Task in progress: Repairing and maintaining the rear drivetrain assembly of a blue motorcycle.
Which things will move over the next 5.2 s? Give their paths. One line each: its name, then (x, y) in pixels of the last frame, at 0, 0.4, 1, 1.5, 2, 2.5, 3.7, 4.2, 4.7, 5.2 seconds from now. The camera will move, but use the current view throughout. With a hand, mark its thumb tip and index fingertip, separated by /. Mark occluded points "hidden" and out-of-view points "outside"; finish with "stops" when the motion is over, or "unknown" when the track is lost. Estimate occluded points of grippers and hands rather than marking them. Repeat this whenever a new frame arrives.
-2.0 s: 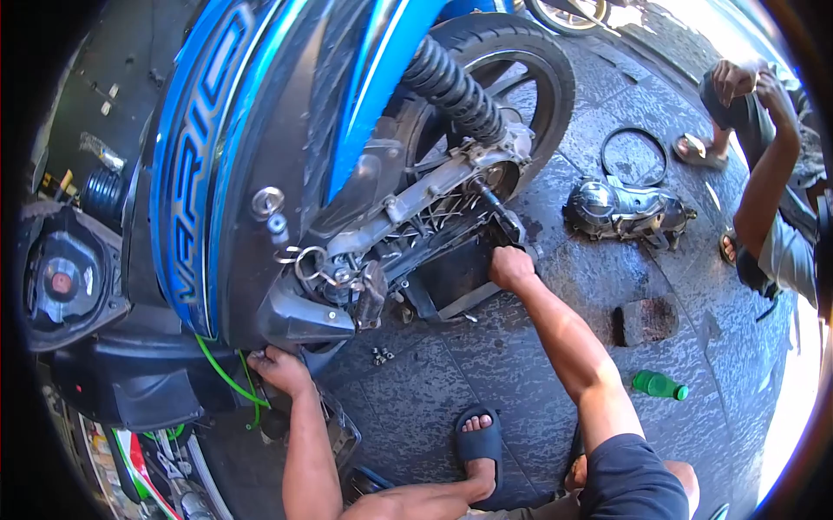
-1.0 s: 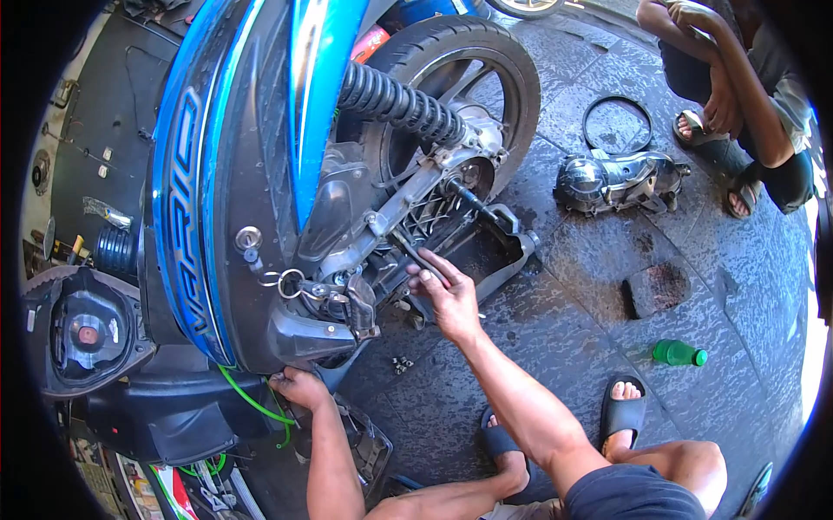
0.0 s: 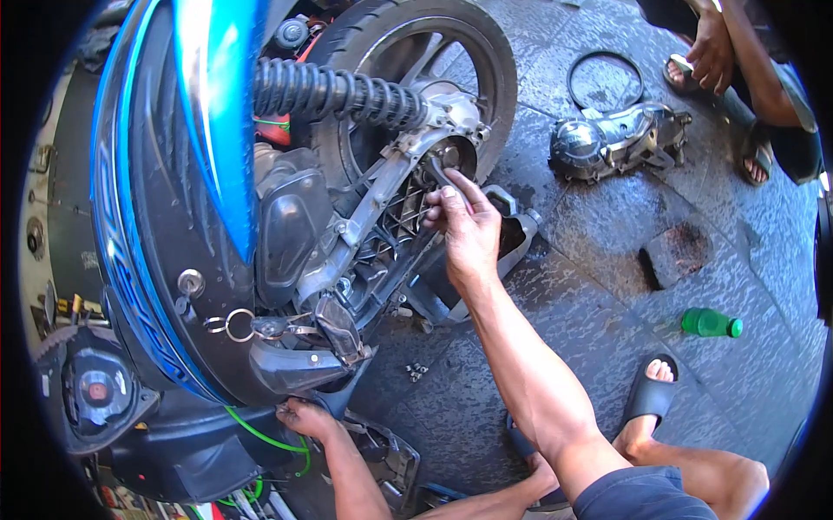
small cleaning brush: (445, 185) (412, 230) (400, 213) (412, 220) (420, 199) (412, 211) (437, 210) (429, 214) (407, 239) (406, 236)
left hand: (289, 399)/(288, 396) (277, 405)/(275, 399) (277, 409)/(281, 399) (281, 407)/(280, 402) (274, 406)/(270, 404) (275, 407)/(272, 405) (293, 397)/(296, 394) stops
right hand: (450, 188)/(446, 174) (411, 234)/(404, 220) (413, 232)/(414, 212) (418, 230)/(413, 214) (424, 203)/(421, 194) (426, 225)/(423, 212) (432, 211)/(431, 204) (424, 223)/(424, 208) (416, 252)/(413, 235) (415, 248)/(408, 232)

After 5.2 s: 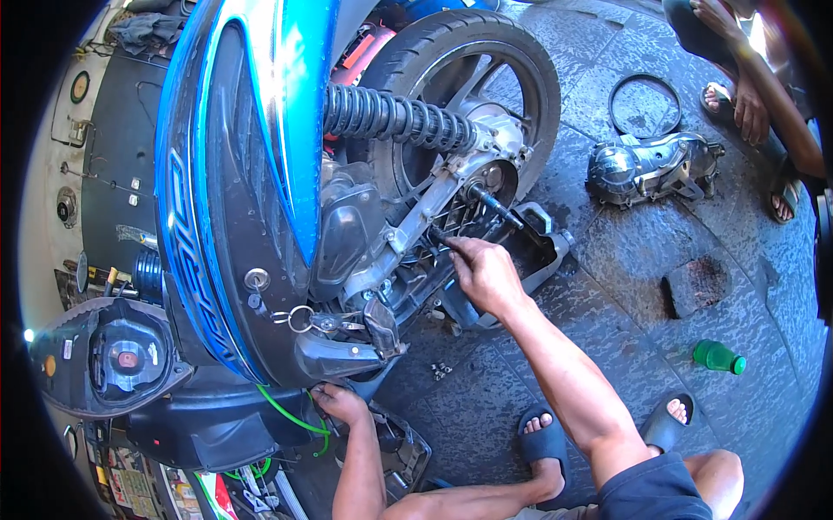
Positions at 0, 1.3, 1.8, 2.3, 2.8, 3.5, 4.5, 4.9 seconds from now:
small cleaning brush: (450, 244) (446, 247) (424, 247) (440, 250) (448, 234) (453, 233) (478, 259) (457, 260)
right hand: (458, 256)/(453, 241) (459, 259)/(455, 247) (425, 256)/(428, 248) (438, 257)/(439, 240) (459, 228)/(449, 225) (452, 243)/(451, 221) (483, 274)/(485, 257) (462, 271)/(463, 252)

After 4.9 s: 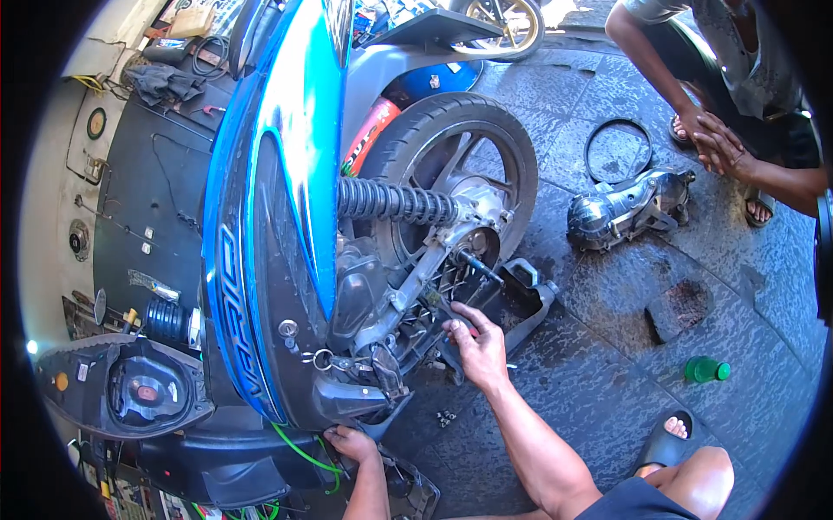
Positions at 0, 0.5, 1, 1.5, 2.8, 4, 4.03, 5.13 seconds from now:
small cleaning brush: (450, 313) (434, 333) (517, 290) (499, 307) (428, 319) (432, 314) (429, 319) (430, 325)
right hand: (454, 322)/(455, 306) (434, 340)/(432, 325) (509, 301)/(512, 304) (492, 310)/(498, 307) (431, 317)/(425, 311) (431, 320)/(428, 308) (431, 323)/(429, 312) (436, 331)/(436, 320)

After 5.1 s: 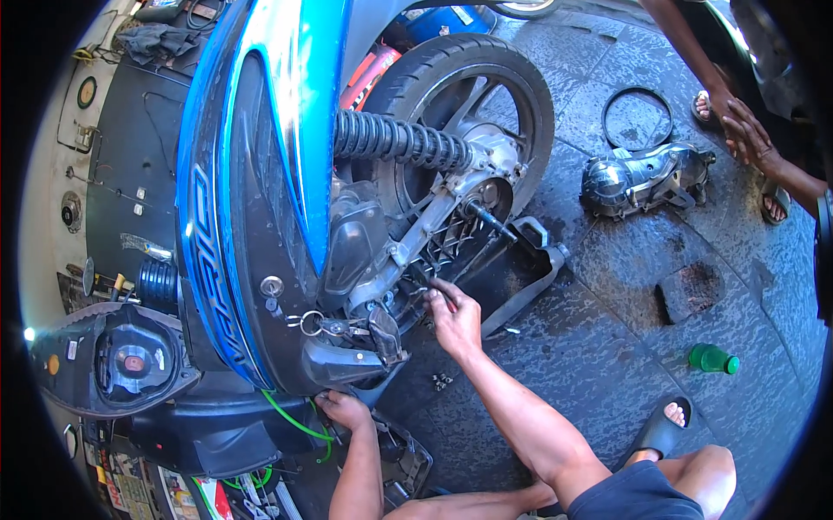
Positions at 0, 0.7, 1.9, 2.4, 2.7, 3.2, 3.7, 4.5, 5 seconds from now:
small cleaning brush: (431, 285) (420, 286) (454, 291) (444, 273) (453, 275) (521, 263) (448, 256) (442, 260) (443, 285)
right hand: (437, 292)/(438, 279) (423, 294)/(426, 281) (456, 289)/(450, 282) (450, 275)/(447, 267) (468, 271)/(461, 272) (518, 275)/(521, 277) (454, 264)/(450, 250) (446, 267)/(443, 257) (445, 290)/(444, 276)

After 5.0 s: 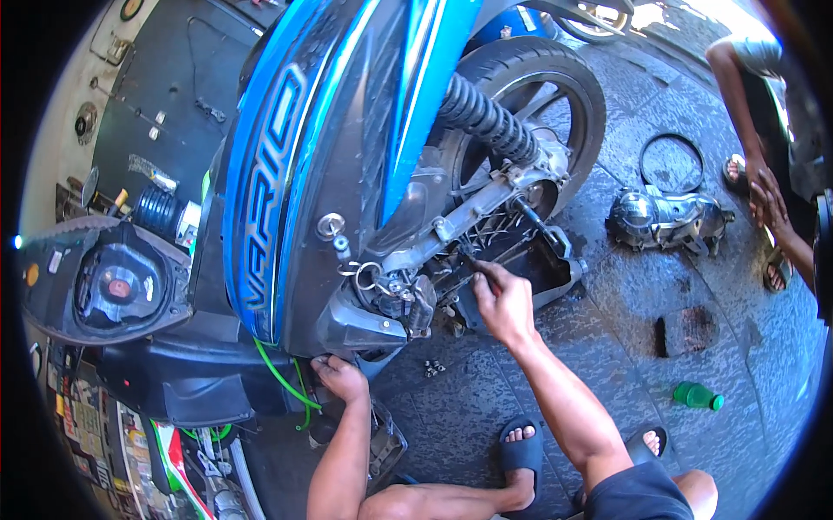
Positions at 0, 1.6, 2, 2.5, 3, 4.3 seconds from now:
small cleaning brush: (476, 266) (472, 264) (501, 251) (514, 262) (525, 273) (543, 280)
right hand: (479, 272)/(478, 258) (473, 268)/(470, 255) (480, 257)/(481, 245) (535, 270)/(535, 273) (522, 273)/(525, 268) (534, 277)/(533, 273)

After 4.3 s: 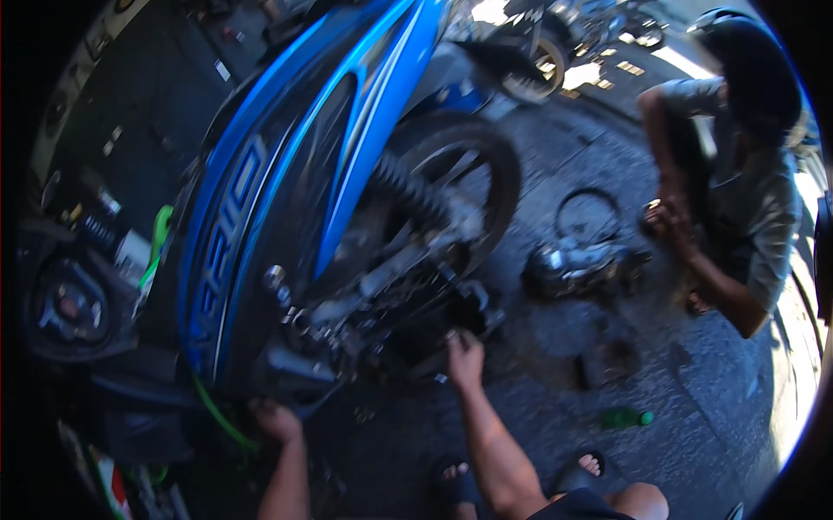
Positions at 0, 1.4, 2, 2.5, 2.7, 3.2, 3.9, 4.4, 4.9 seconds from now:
small cleaning brush: (454, 335) (399, 313) (406, 324) (393, 329) (383, 326) (392, 328) (398, 323) (373, 316) (365, 315)
right hand: (446, 333)/(445, 329) (398, 320)/(399, 309) (404, 324)/(401, 319) (393, 326)/(393, 322) (385, 326)/(384, 321) (389, 328)/(389, 320) (394, 323)/(393, 315) (374, 320)/(375, 309) (361, 324)/(363, 312)

